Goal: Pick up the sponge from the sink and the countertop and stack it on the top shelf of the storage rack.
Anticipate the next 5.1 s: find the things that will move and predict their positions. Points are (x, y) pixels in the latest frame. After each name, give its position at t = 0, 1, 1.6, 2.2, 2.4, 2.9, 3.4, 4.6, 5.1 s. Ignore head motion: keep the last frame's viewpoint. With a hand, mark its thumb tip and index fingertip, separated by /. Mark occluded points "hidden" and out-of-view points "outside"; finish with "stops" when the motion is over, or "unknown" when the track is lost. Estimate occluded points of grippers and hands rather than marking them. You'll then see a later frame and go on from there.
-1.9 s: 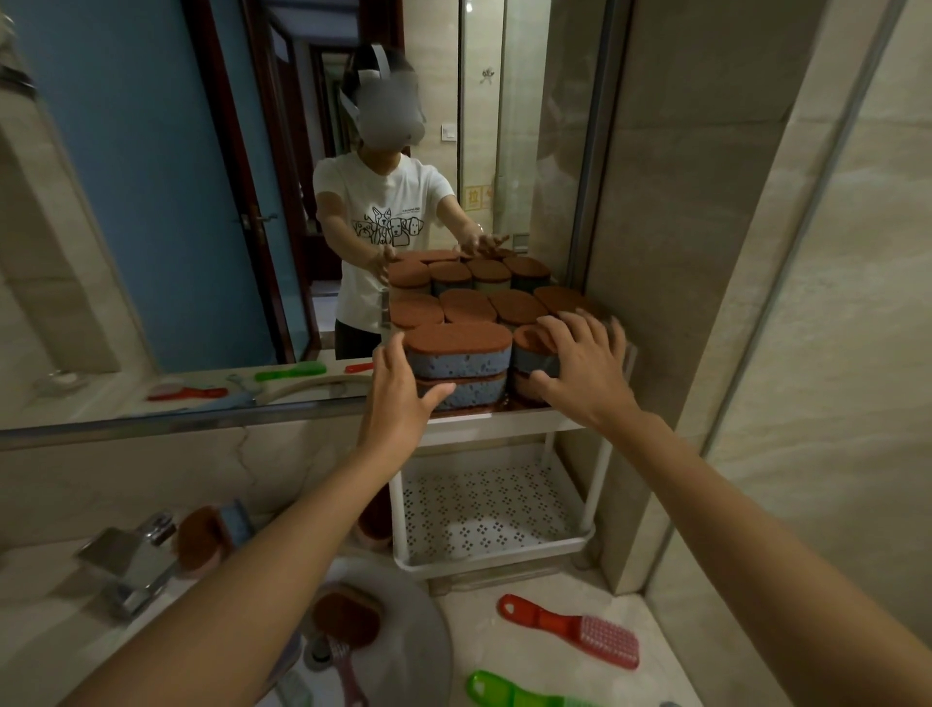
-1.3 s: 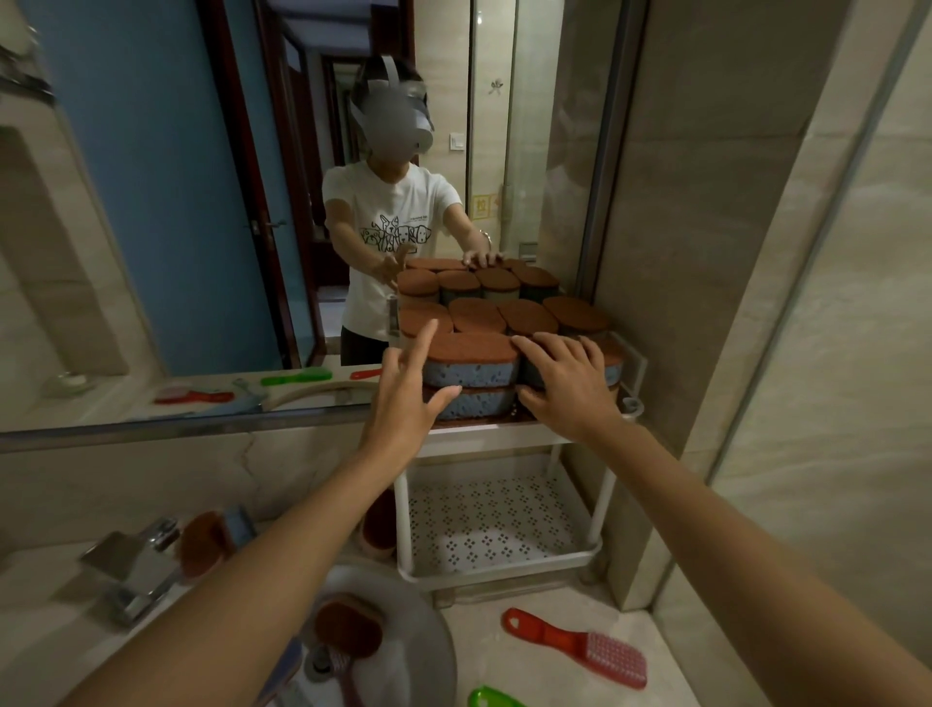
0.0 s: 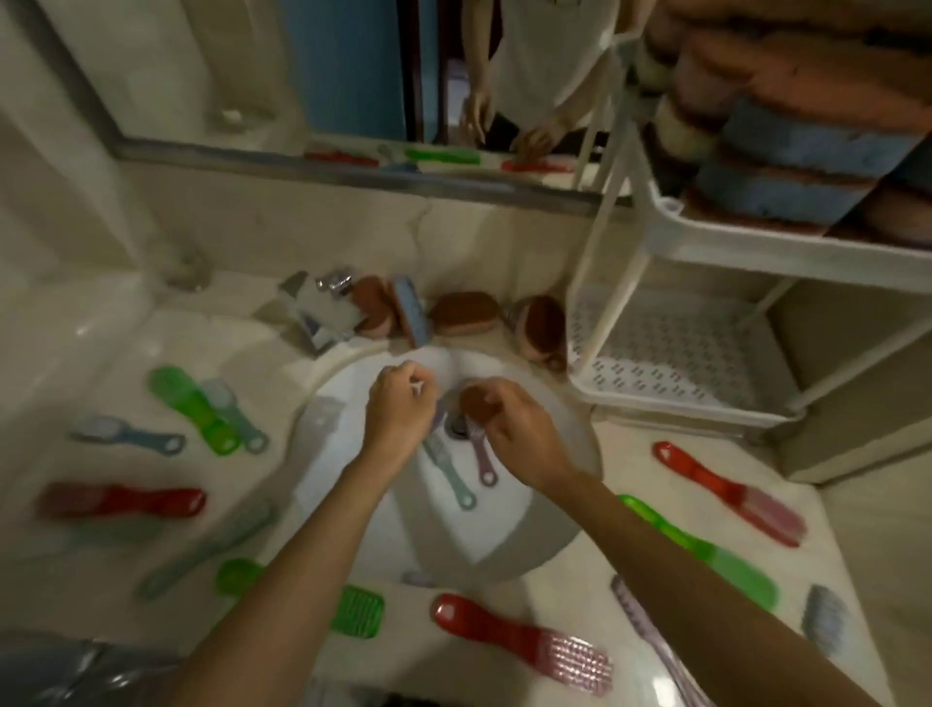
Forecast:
pink sponge with brown top and purple underside: hidden (417, 409) (410, 396) (449, 390) (455, 345) (506, 113) outside (767, 14) (753, 29)
pink sponge with brown top: (476, 402) (481, 404) (479, 407) (489, 384) (506, 336) (596, 102) outside outside outside
left hand: (423, 380)/(431, 381) (409, 433)/(418, 398) (412, 421)/(405, 378) (447, 390)/(435, 361) (475, 343)/(444, 322) (507, 111)/(489, 111) outside outside outside/(717, 10)
right hand: (489, 415)/(484, 383) (472, 430)/(477, 397) (473, 431)/(482, 394) (470, 393)/(498, 351) (481, 351)/(516, 299) (561, 140)/(637, 3) outside (828, 5)/outside outside

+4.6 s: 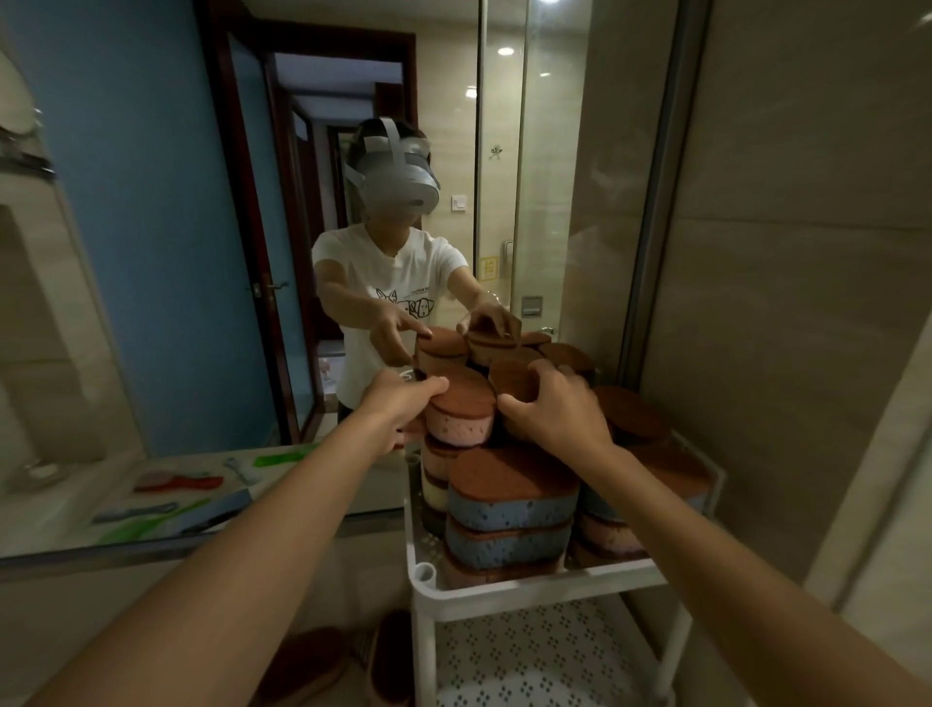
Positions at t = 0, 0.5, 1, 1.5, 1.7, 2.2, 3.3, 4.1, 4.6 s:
pink sponge with brown top: (517, 382) (516, 375) (515, 396) (514, 388) (517, 395) (524, 411) stops
blue sponge with brown top: outside outside outside outside outside outside (207, 682) (266, 645) (190, 587)
pink sponge with brown top: (390, 659) (390, 659) (390, 659) (390, 659) (390, 659) (390, 659) (384, 653) (361, 625) (319, 586)
left hand: (446, 377)/(433, 384) (441, 383)/(435, 392) (440, 385)/(435, 415) (419, 375)/(424, 396) (385, 376)/(402, 395) outside (243, 690)/(196, 691) (297, 666)/(235, 645) (248, 595)/(162, 577)
right hand: (496, 393)/(526, 369) (489, 369)/(511, 352) (498, 386)/(496, 371) (490, 380)/(497, 387) (450, 384)/(449, 356) outside/(300, 700) (351, 681)/(408, 641) (329, 670)/(377, 635) (289, 645)/(341, 593)

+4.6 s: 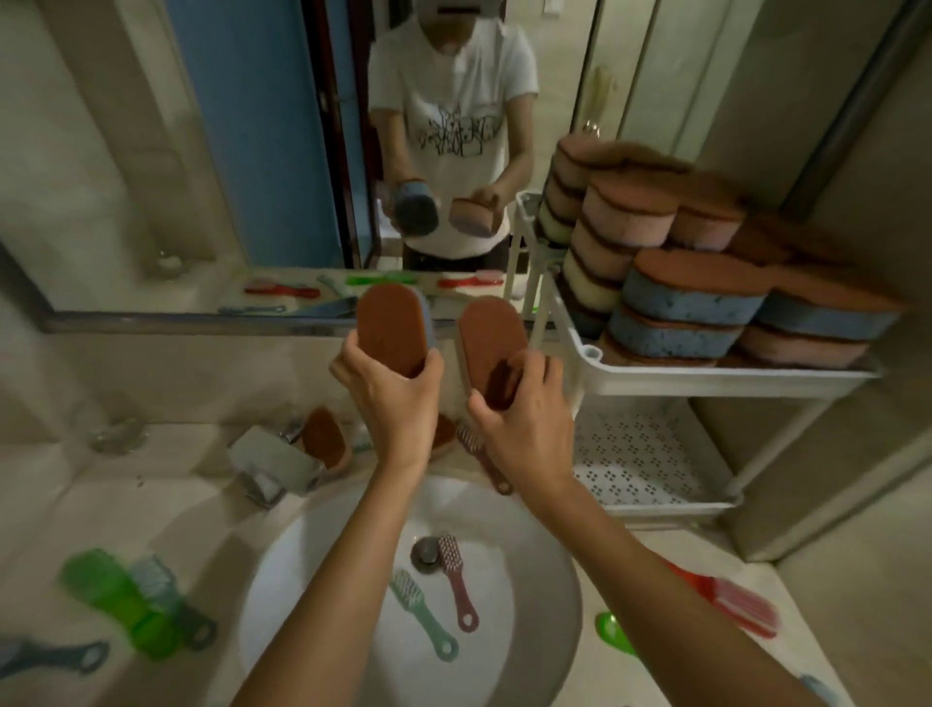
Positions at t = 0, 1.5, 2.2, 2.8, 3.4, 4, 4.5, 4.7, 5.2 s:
blue sponge with brown top: (395, 329) (685, 141) (703, 137) (805, 103) (865, 187) (836, 202) (856, 201) stops
pink sponge with brown top: (492, 350) (774, 178) (772, 190) (786, 208) stops
left hand: (434, 347)/(359, 324) (719, 85)/(659, 130) (744, 88)/(692, 125) (809, 94)/(788, 106) (791, 210)/(764, 189) (792, 196)/(761, 191) (527, 234)/(550, 262) (415, 425)/(425, 437) (388, 458)/(358, 446)
right hand: (473, 388)/(510, 359) (752, 185)/(748, 181) (750, 200)/(735, 209) (795, 152)/(849, 74) (854, 193)/(866, 153) (812, 219)/(818, 193) (633, 317)/(604, 307) (470, 466)/(450, 455) (437, 473)/(427, 435)

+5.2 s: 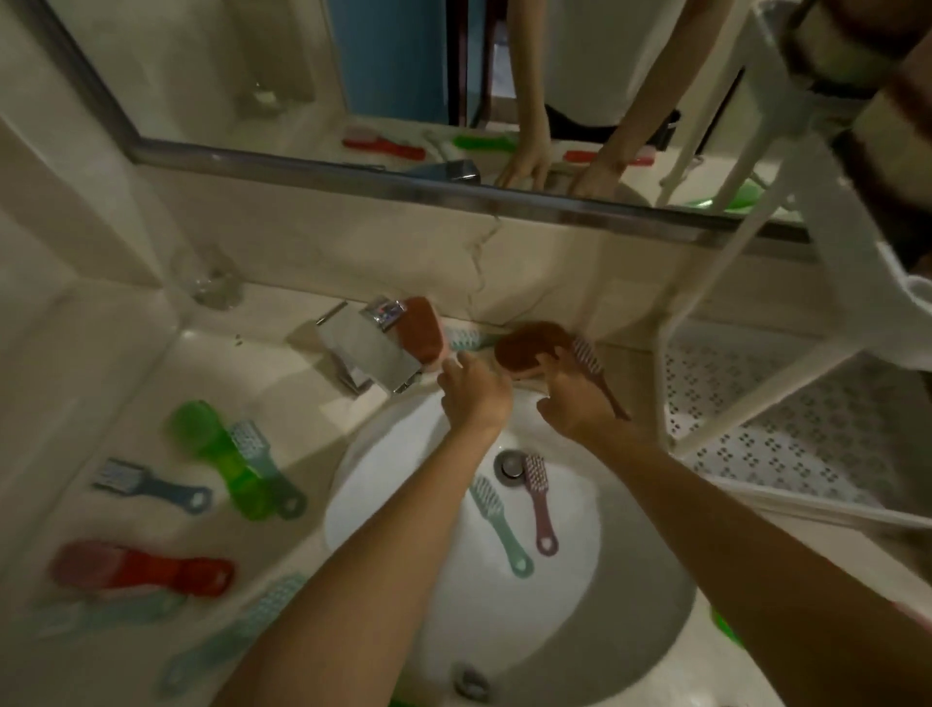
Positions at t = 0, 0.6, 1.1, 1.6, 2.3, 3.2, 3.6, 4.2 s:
pink sponge with brown top: (419, 329) (418, 318) (453, 306) (480, 285) outside outside outside outside
pink sponge with brown top: (530, 348) (519, 354) (533, 347) (546, 319) outside outside outside outside
left hand: (494, 372)/(459, 350) (449, 330)/(429, 305) (476, 320)/(438, 290) (498, 304)/(457, 258) outside outside outside outside
right hand: (546, 398)/(539, 352) (531, 367)/(515, 321) (541, 362)/(535, 313) (545, 344)/(554, 281) outside outside outside outside

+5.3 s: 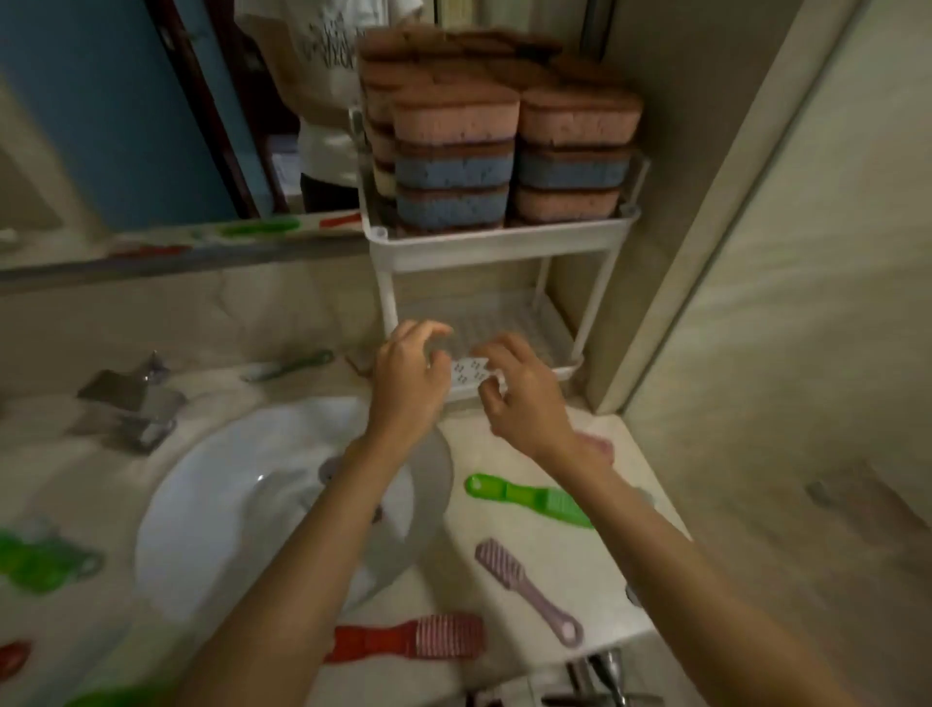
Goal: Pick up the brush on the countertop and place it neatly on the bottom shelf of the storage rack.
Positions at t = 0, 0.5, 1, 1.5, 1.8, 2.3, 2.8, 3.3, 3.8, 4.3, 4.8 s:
large green brush: (539, 500) (523, 507) (488, 496) (457, 446) (445, 427) (434, 363) (420, 352) (414, 356) stops
large red brush: (594, 446) (594, 446) (594, 446) (555, 432) (544, 410) (516, 346) (494, 329) (483, 344) (454, 343) (440, 353) (439, 355)
left hand: (434, 349)/(449, 333) (440, 497)/(448, 491) (467, 524)/(456, 493) (449, 459)/(454, 481) (448, 434)/(461, 445) (443, 369)/(443, 356) (432, 363)/(442, 367) (439, 389)/(436, 360) (443, 364)/(439, 375) (431, 360)/(434, 366) (424, 393)/(433, 391)
right hand: (486, 377)/(472, 354) (544, 519)/(542, 490) (513, 523)/(488, 500) (543, 455)/(538, 433) (538, 434)/(535, 435) (513, 395)/(499, 378) (487, 365)/(471, 349) (484, 368)/(468, 346) (438, 361)/(425, 322) (436, 367)/(425, 349) (475, 419)/(451, 402)

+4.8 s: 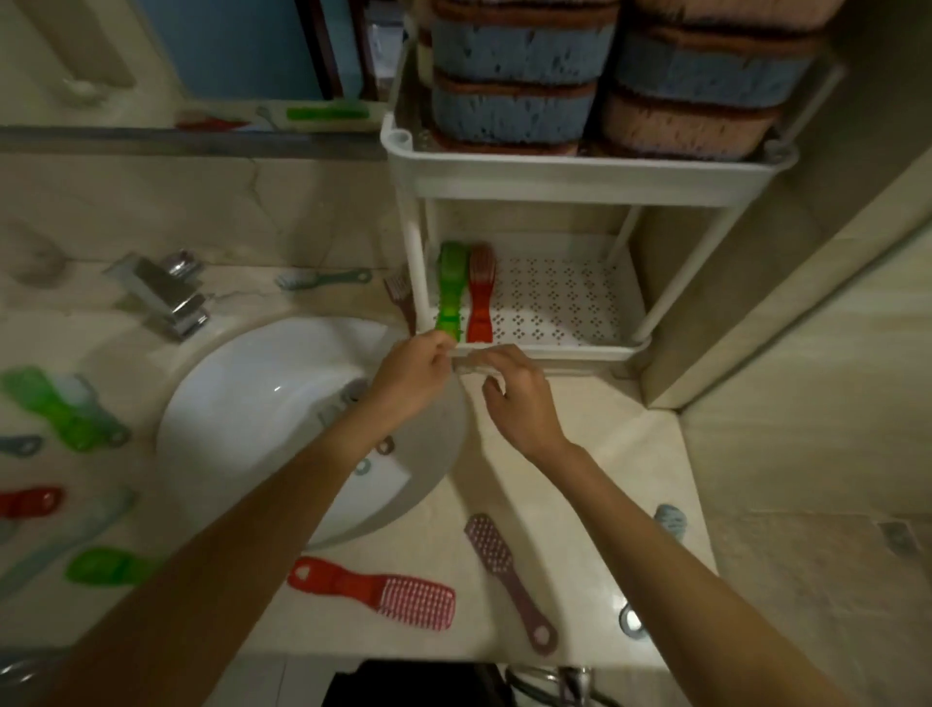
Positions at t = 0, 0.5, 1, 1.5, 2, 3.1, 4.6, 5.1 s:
large red brush: (373, 590) (363, 596) (327, 524) (49, 537) (34, 534) (392, 396) (505, 316) (558, 302)
large green brush: (116, 567) (116, 567) (116, 567) (116, 567) (134, 578) (471, 401) (508, 270) (512, 289)
left hand: (440, 346)/(454, 343) (335, 530)/(347, 514) (320, 547)/(336, 504) (55, 569)/(49, 569) (54, 561)/(38, 554) (414, 427)/(406, 434) (504, 311)/(511, 311) (504, 310)/(507, 321)
right hand: (495, 387)/(473, 359) (385, 631)/(381, 565) (371, 528)/(358, 496) (165, 563)/(173, 508) (177, 560)/(178, 533) (474, 410)/(462, 401) (511, 284)/(508, 272) (553, 265)/(550, 261)

